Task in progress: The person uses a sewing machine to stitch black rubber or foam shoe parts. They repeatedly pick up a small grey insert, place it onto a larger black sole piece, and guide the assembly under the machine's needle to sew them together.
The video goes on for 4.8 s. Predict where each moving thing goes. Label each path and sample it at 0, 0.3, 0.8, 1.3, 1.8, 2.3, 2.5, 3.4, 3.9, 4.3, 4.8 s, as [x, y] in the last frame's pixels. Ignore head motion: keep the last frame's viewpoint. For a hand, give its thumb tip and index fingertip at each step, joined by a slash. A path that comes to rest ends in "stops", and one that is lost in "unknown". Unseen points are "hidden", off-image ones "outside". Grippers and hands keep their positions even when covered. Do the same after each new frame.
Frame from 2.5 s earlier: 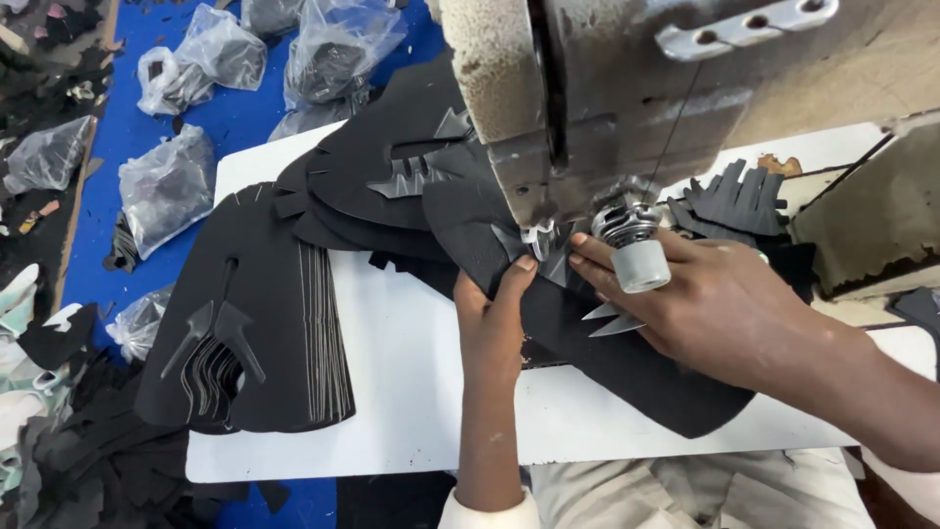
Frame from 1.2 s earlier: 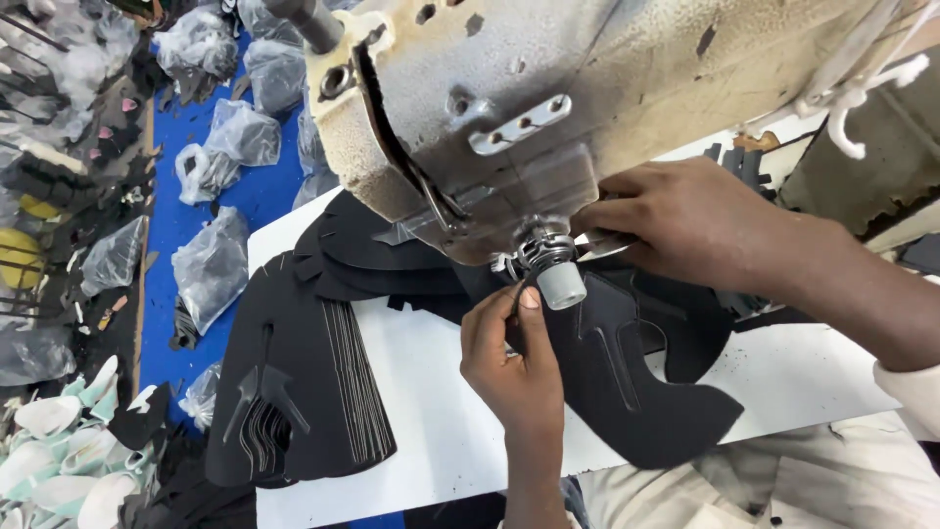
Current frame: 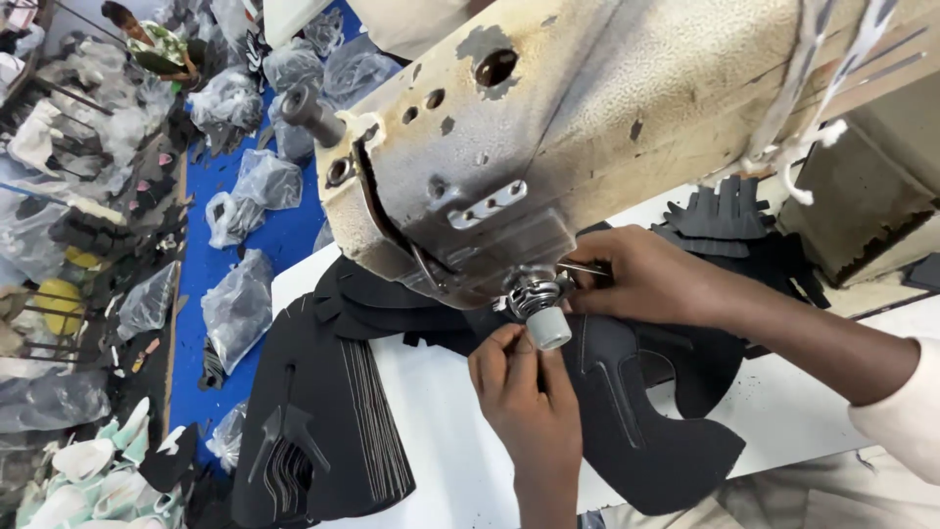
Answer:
black shoe upper with grey inserts: [605, 353] [611, 361] [610, 356] [605, 355] [606, 350] [603, 348] [602, 345] [603, 355] [603, 347] [586, 348] [578, 353]
small metal thread snips: [587, 272] [582, 270] [581, 269] [583, 266] [582, 264] [578, 261] [584, 259] [584, 280] [585, 265] [599, 283] [617, 305]
left hand: [553, 345]/[540, 328] [550, 344]/[537, 329] [550, 348]/[539, 337] [545, 344]/[535, 330] [561, 349]/[547, 335] [558, 355]/[544, 332] [561, 353]/[544, 327] [556, 360]/[539, 328] [554, 358]/[540, 327] [523, 358]/[476, 348] [529, 340]/[504, 321]
right hand: [573, 308]/[575, 286] [569, 311]/[568, 278] [570, 307]/[558, 289] [575, 302]/[567, 283] [580, 304]/[553, 279] [565, 285]/[574, 266] [563, 289]/[548, 259] [577, 304]/[580, 286] [563, 301]/[550, 267] [561, 305]/[549, 279] [626, 301]/[571, 295]

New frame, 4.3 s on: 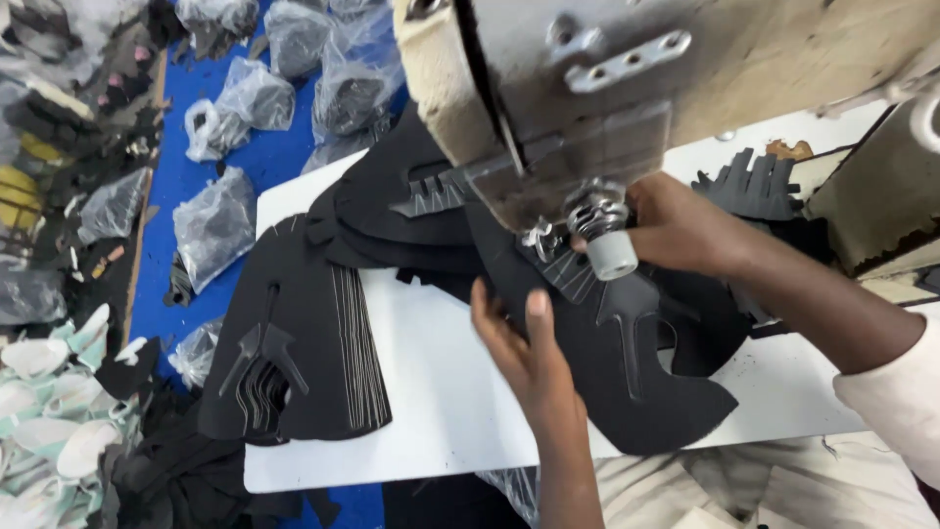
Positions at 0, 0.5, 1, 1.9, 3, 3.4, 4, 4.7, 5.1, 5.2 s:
black shoe upper with grey inserts: [602, 301] [594, 305] [575, 307] [538, 298] [531, 282] [557, 297] stops
small metal thread snips: [629, 236] [643, 263] [656, 289] [619, 342] [572, 363] [658, 260] hidden hidden hidden hidden
left hand: [540, 299]/[487, 285] [552, 281]/[524, 259] [538, 274]/[511, 235] [527, 274]/[524, 206] [517, 248]/[547, 210] [535, 279]/[514, 220] [536, 261]/[499, 210] [536, 256]/[502, 204] stops
right hand: [585, 253]/[576, 225] [652, 261]/[594, 247] [672, 283]/[627, 269] [644, 311]/[551, 286] [612, 325]/[546, 282] [629, 265]/[612, 229] [564, 251]/[592, 213] [566, 247]/[593, 218] stops

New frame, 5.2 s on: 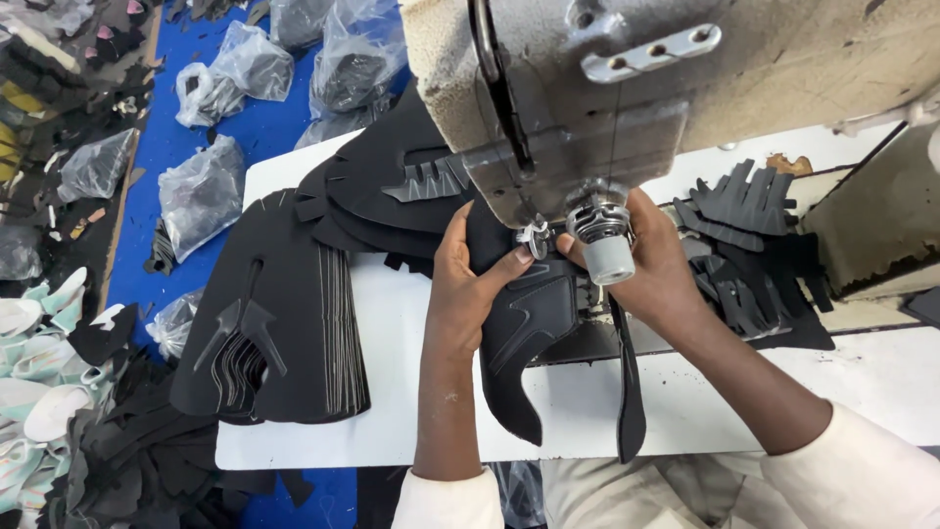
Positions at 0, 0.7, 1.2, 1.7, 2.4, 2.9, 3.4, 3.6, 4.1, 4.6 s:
black shoe upper with grey inserts: [546, 291] [548, 291] [574, 288] [561, 305] [567, 292] [556, 300] [590, 292] [593, 289] [604, 289] [604, 293]
small metal thread snips: hidden hidden [661, 227] [616, 327] [632, 307] [610, 327] [636, 248] [632, 243] [648, 218] [618, 226]
left hand: [530, 252]/[497, 198] [532, 253]/[502, 200] [541, 277]/[506, 248] [527, 282]/[505, 261] [528, 286]/[498, 266] [519, 242]/[501, 210] [564, 278]/[550, 251] [567, 264]/[560, 249] [561, 273]/[554, 248] [553, 271]/[550, 255]
right hand: [562, 246]/[594, 221] [562, 246]/[592, 219] [655, 247]/[628, 190] [614, 315]/[567, 280] [644, 308]/[564, 269] [639, 324]/[569, 265] [646, 258]/[618, 210] [638, 252]/[621, 207] [605, 249]/[597, 214] [599, 247]/[599, 212]

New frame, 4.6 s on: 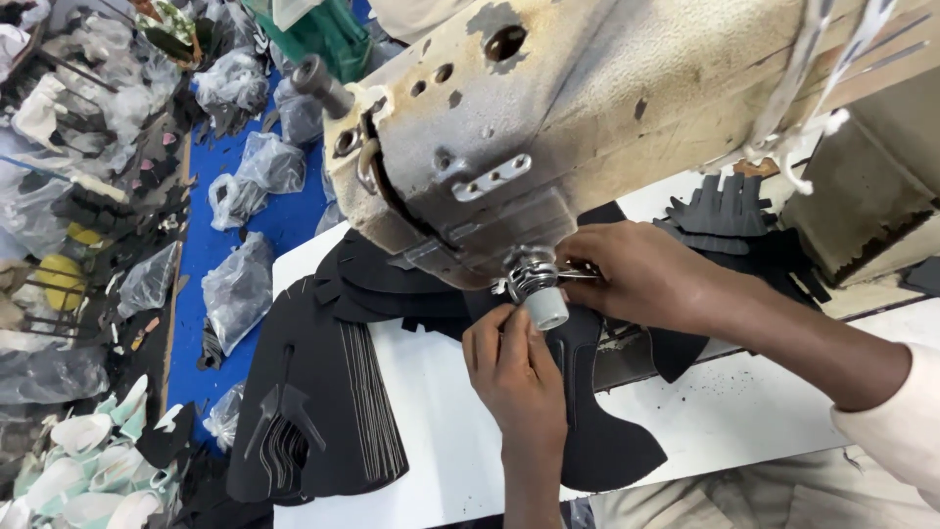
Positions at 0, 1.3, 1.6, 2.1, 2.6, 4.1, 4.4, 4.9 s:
black shoe upper with grey inserts: [580, 335] [578, 327] [575, 333] [574, 331] [580, 331] [546, 285] [551, 279] [540, 283]
small metal thread snips: [580, 272] [602, 256] [601, 265] [593, 269] [587, 256] [583, 374] [559, 377] [562, 380]
left hand: [530, 322]/[525, 307] [547, 337]/[546, 300] [540, 328]/[539, 301] [540, 331]/[537, 303] [546, 336]/[544, 304] [501, 279]/[520, 227] [502, 268]/[508, 254] [502, 271]/[512, 252]
right hand: [567, 294]/[562, 261] [588, 279]/[585, 259] [584, 292]/[576, 264] [583, 289]/[578, 266] [567, 278]/[555, 240] [620, 342]/[535, 304] [595, 361]/[518, 305] [588, 367]/[522, 312]

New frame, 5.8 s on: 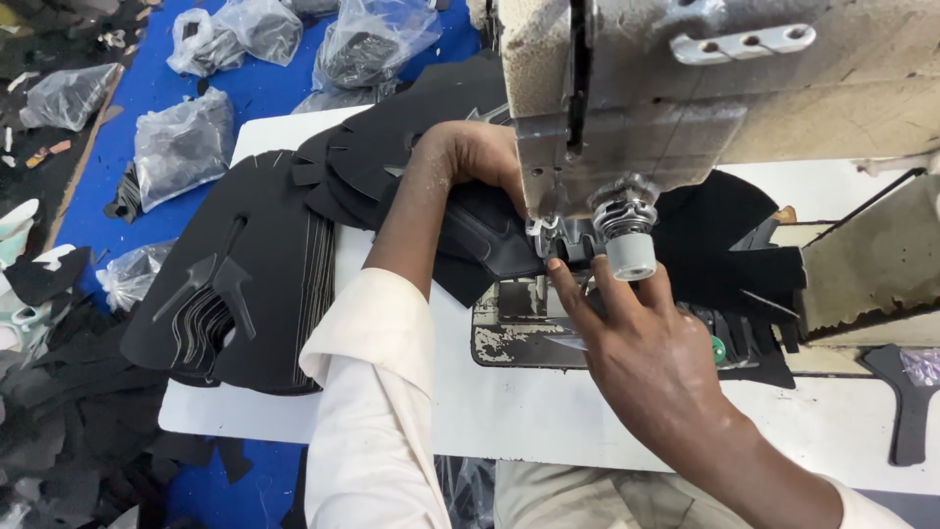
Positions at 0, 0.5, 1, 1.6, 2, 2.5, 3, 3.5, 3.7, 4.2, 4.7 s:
black shoe upper with grey inserts: [566, 242] [555, 267] [544, 265] [534, 268] [554, 267] [570, 268] [574, 266] [553, 233] [506, 169] [472, 147] [500, 136]
small metal thread snips: [570, 341] hidden hidden hidden hidden [649, 314] [650, 311] [650, 232] [659, 300] [675, 422] [672, 401]
left hand: [522, 216]/[531, 201] [543, 247]/[518, 207] [528, 241]/[517, 199] [523, 240]/[509, 196] [524, 231]/[500, 208] [547, 251]/[516, 219] [545, 247]/[509, 215] [531, 189]/[489, 163] [515, 174]/[476, 160] [460, 180]/[441, 160] [502, 268]/[472, 245]
right hand: [600, 334]/[551, 255] [578, 242]/[593, 232] [564, 240]/[586, 254] [560, 240]/[585, 255] [610, 245]/[619, 217] [622, 316]/[615, 249] [626, 312]/[625, 258] [639, 246]/[641, 221] [646, 197]/[650, 181] [672, 428]/[663, 388] [675, 412]/[664, 372]

